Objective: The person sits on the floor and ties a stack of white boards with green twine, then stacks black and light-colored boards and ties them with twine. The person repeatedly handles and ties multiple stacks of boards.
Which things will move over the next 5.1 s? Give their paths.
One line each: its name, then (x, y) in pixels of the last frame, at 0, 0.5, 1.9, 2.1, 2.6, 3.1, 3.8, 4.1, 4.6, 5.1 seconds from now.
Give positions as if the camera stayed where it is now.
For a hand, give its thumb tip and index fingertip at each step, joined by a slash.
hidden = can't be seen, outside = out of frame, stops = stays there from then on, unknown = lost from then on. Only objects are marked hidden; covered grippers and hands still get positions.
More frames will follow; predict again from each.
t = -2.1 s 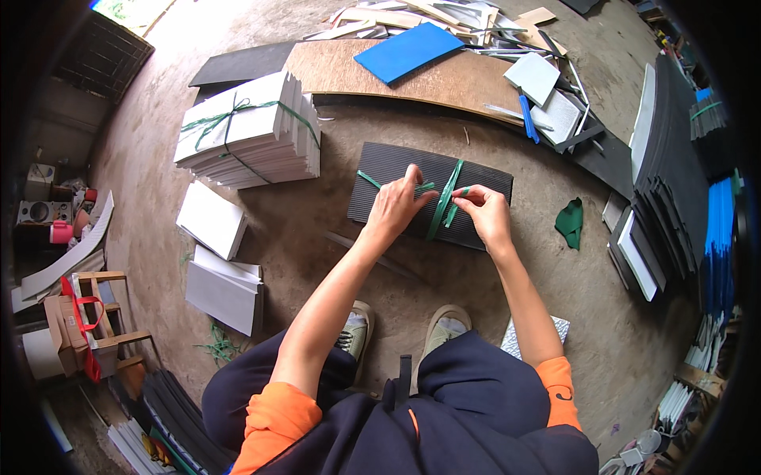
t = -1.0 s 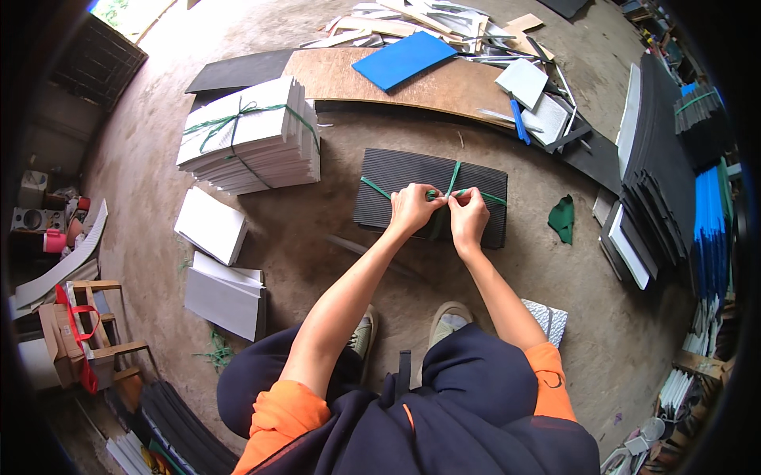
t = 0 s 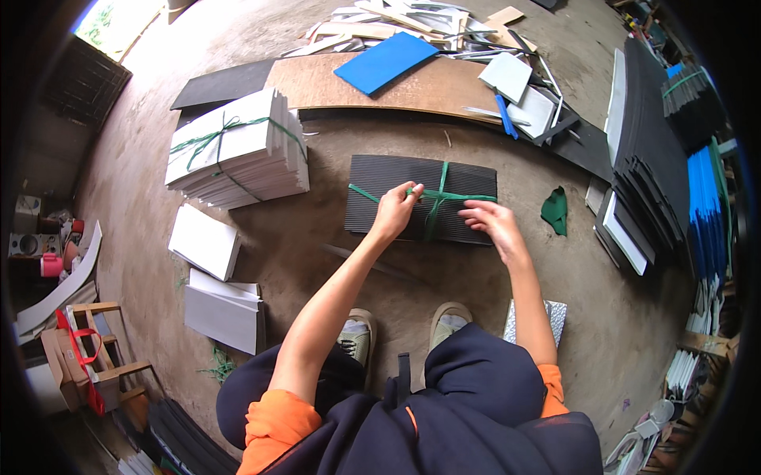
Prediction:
left hand: (423, 185)/(418, 195) (430, 178)/(429, 195) (423, 179)/(428, 186) (425, 178)/(427, 184) (431, 180)/(429, 174) (428, 184)/(410, 174) (431, 188)/(428, 185) (431, 187)/(428, 185) (426, 182)/(430, 179) (421, 184)/(423, 184)
right hand: (482, 207)/(472, 201) (484, 204)/(498, 192) (445, 184)/(446, 181) (440, 183)/(441, 182) (433, 188)/(436, 186) (436, 193)/(437, 188) (440, 194)/(452, 184) (429, 198)/(442, 193) (433, 194)/(437, 198) (431, 208)/(433, 207)

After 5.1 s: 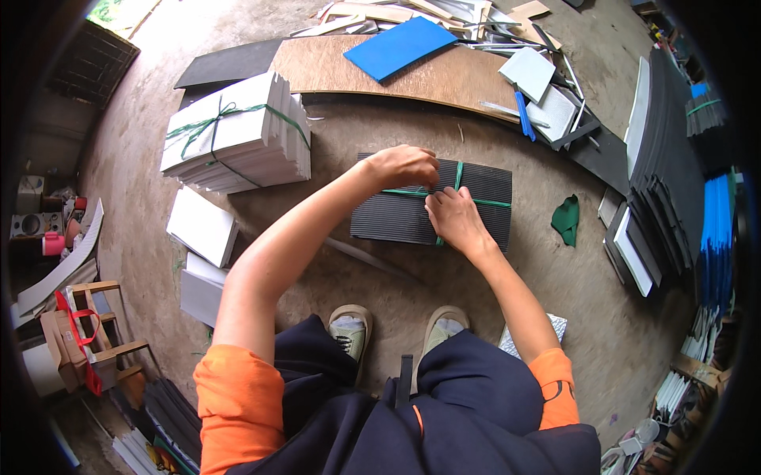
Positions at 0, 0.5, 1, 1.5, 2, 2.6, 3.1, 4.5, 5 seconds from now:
left hand: (422, 183)/(424, 183) (419, 194)/(417, 192) (420, 190)/(421, 190) (425, 194)/(422, 192) (425, 203)/(422, 197) (419, 197)/(411, 194) (417, 200)/(406, 200) (420, 197)/(413, 191) (422, 200)/(420, 198)
right hand: (431, 208)/(434, 208) (431, 214)/(434, 212) (436, 217)/(438, 213) (433, 211)/(436, 205) (428, 189)/(432, 197) (430, 197)/(430, 192) (425, 200)/(428, 193) (428, 198)/(431, 192) (430, 195)/(434, 189)

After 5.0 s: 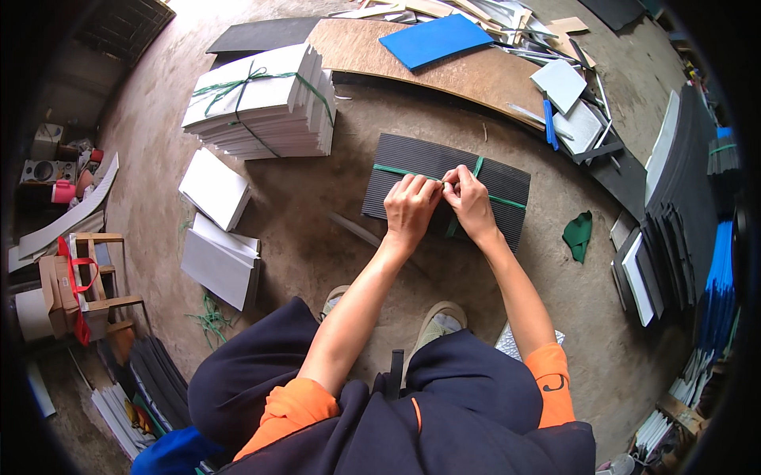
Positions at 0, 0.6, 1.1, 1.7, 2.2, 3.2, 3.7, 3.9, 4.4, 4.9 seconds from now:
left hand: (438, 189)/(436, 187) (442, 180)/(438, 171) (442, 177)/(440, 172) (439, 183)/(436, 178) (442, 184)/(437, 175) (446, 181)/(442, 173) (447, 177)/(441, 173) (448, 177)/(442, 173) (446, 171)/(444, 172) (443, 168)/(441, 167)
right hand: (446, 186)/(451, 180) (454, 180)/(454, 175) (456, 180)/(454, 176) (462, 176)/(469, 176) (451, 189)/(453, 178) (451, 186)/(458, 178) (456, 184)/(459, 181) (456, 183)/(459, 181) (459, 185)/(461, 186) (451, 181)/(453, 180)

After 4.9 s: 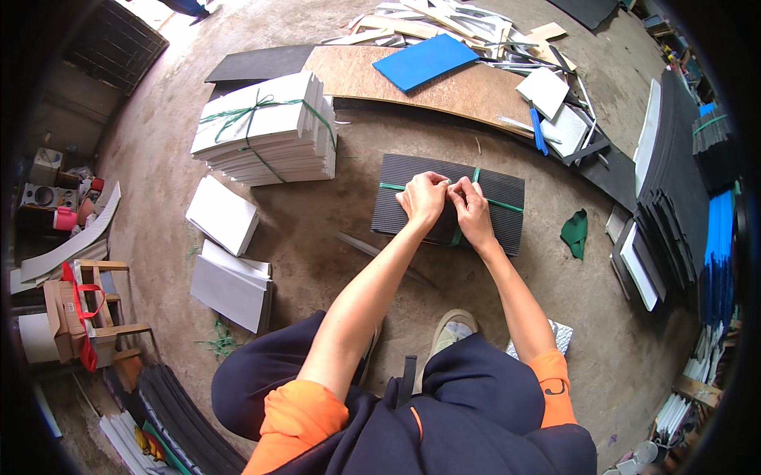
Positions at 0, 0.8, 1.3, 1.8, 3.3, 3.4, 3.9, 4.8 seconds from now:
green twine: (449, 190) (452, 193) (448, 198) (453, 201) (443, 197) (438, 194) (439, 205) (438, 201)
left hand: (443, 182)/(442, 181) (450, 186)/(438, 184) (445, 192)/(437, 186) (443, 200)/(437, 196) (443, 200)/(434, 196) (441, 199)/(433, 196) (438, 208)/(432, 205) (432, 203)/(429, 205)
right hand: (452, 194)/(454, 193) (451, 196)/(454, 196) (451, 207)/(454, 207) (452, 208)/(453, 208) (447, 199)/(446, 193) (445, 199)/(442, 192) (444, 207)/(440, 202) (445, 205)/(444, 195)

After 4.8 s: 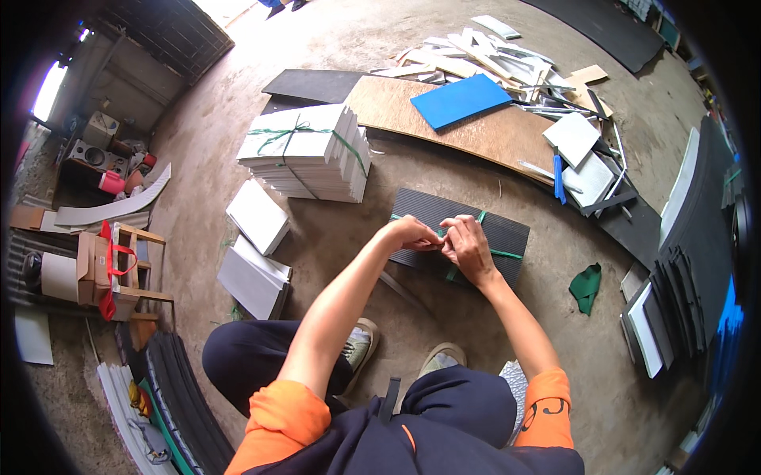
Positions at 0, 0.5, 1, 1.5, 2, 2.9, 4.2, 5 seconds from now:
stack of black and tan boards: (458, 237) (458, 237) (458, 237) (458, 237) (458, 237) (458, 237) (461, 240) (296, 133)
green twine: (444, 237) (454, 234) (454, 232) (452, 231) (454, 232) (455, 237) (459, 231) (283, 73)
left hand: (439, 239)/(438, 240) (449, 234)/(444, 232) (450, 236)/(448, 233) (450, 234)/(448, 229) (451, 230)/(451, 231) (447, 240)/(443, 236) (444, 239)/(438, 224) (220, 176)/(216, 146)
right hand: (448, 242)/(448, 233) (457, 236)/(460, 230) (458, 235)/(462, 231) (459, 233)/(460, 227) (457, 237)/(461, 232) (465, 237)/(469, 231) (464, 235)/(472, 230) (280, 75)/(289, 66)

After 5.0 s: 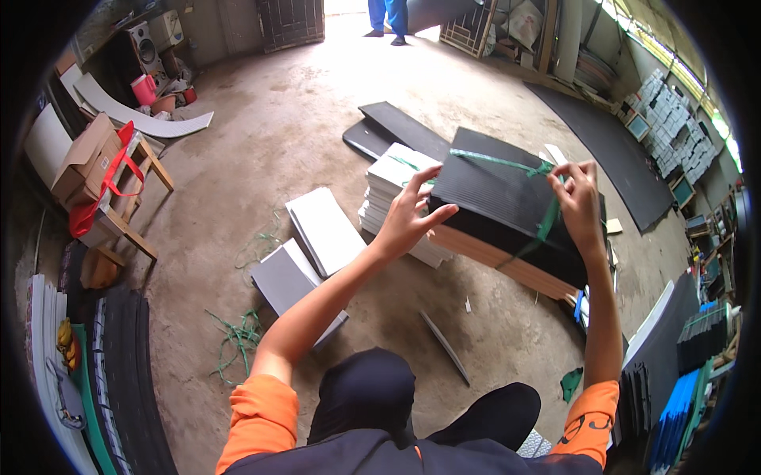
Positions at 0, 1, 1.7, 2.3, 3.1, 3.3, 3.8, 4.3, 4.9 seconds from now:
stack of black and tan boards: (511, 214) (439, 155) (432, 170) stops
green twine: (541, 172) (452, 136) stops
green twine: (238, 342) (238, 342) (238, 342) (239, 342) (238, 333) (243, 321) (271, 304) (285, 271) (471, 299)
left hand: (452, 207)/(432, 166) (405, 141)/(400, 128) (287, 329)/(279, 317) (257, 335)/(247, 331) (246, 297)/(246, 298) (242, 267)/(245, 272) (256, 336)/(241, 330) (283, 282)/(284, 280) (432, 285)/(426, 289)
right hand: (548, 178)/(552, 176) (435, 141)/(438, 132) (357, 295)/(359, 296) (289, 311)/(284, 310) (256, 313)/(250, 299) (257, 312)/(253, 304) (303, 290)/(304, 298) (293, 265)/(288, 272) (513, 300)/(514, 300)

